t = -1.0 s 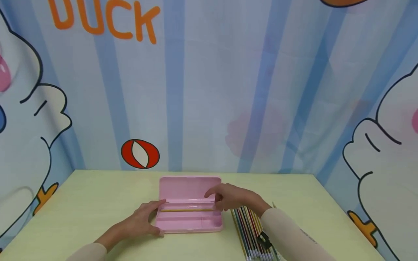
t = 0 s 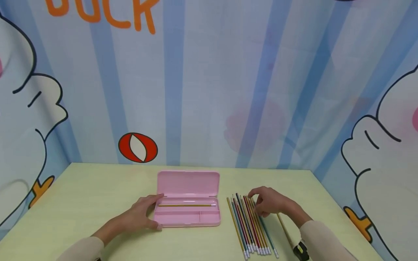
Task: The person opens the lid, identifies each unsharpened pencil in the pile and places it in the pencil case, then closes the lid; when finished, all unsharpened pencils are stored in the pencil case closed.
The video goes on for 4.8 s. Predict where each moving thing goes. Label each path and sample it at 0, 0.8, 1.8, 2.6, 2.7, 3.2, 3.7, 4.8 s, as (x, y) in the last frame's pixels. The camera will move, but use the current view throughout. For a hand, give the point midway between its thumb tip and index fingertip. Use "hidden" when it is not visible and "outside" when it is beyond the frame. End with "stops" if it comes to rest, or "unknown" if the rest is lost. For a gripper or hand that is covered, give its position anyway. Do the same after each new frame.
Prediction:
yellow unsharpened pencil: (261, 225) (261, 225) (261, 225) (262, 224) (262, 224) (264, 224) (266, 222) (265, 215)

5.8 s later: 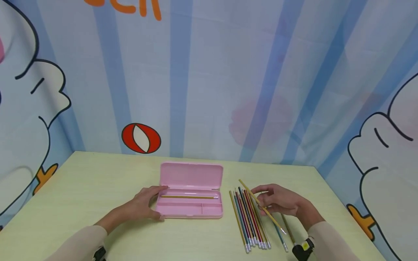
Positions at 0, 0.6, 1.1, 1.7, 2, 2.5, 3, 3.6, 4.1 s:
yellow unsharpened pencil: (263, 207) (259, 201) (253, 198) (241, 195) (235, 195) (216, 193) (203, 195) (191, 198) (190, 200)
right hand: (250, 192) (249, 188) (242, 184) (230, 183) (224, 183) (209, 185) (197, 189) (190, 193) (193, 192)

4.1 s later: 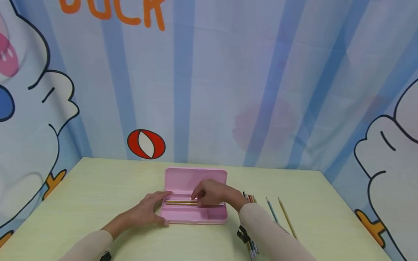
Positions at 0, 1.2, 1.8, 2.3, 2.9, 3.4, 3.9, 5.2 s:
yellow unsharpened pencil: hidden (262, 225) (262, 225) (263, 224) (266, 224) (266, 223) (265, 222) (262, 206)
yellow sharpened pencil: hidden (265, 226) (265, 226) (266, 225) (276, 226) stops
right hand: (197, 196) (248, 197) (250, 202) (251, 202) (255, 202) (255, 201) (255, 200) (256, 196)

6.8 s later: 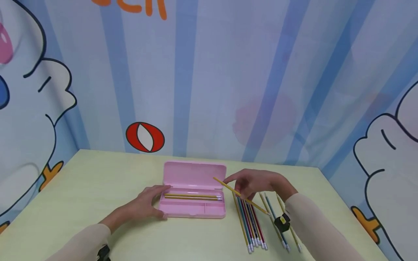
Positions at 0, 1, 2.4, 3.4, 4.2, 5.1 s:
yellow unsharpened pencil: (242, 196) (206, 190) (194, 200) stops
right hand: (230, 186) (198, 185) (201, 186) (249, 194) (249, 200) (249, 200)

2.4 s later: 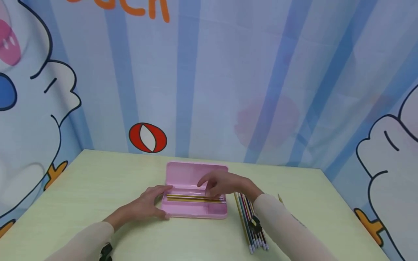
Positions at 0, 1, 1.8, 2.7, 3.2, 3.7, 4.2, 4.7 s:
right hand: (203, 186) (251, 194) (251, 201) stops

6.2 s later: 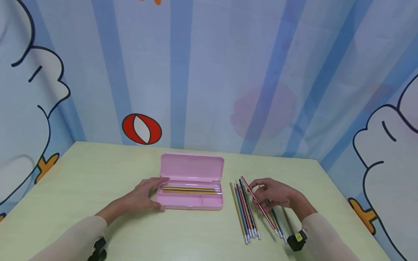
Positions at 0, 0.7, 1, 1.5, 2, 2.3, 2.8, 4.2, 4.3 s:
red striped pencil: (259, 205) (245, 197) (236, 193) (218, 189) (204, 185) (199, 185) (191, 186) stops
right hand: (247, 190) (233, 184) (224, 182) (208, 181) (197, 179) (192, 179) (188, 182) (205, 176) (210, 176)

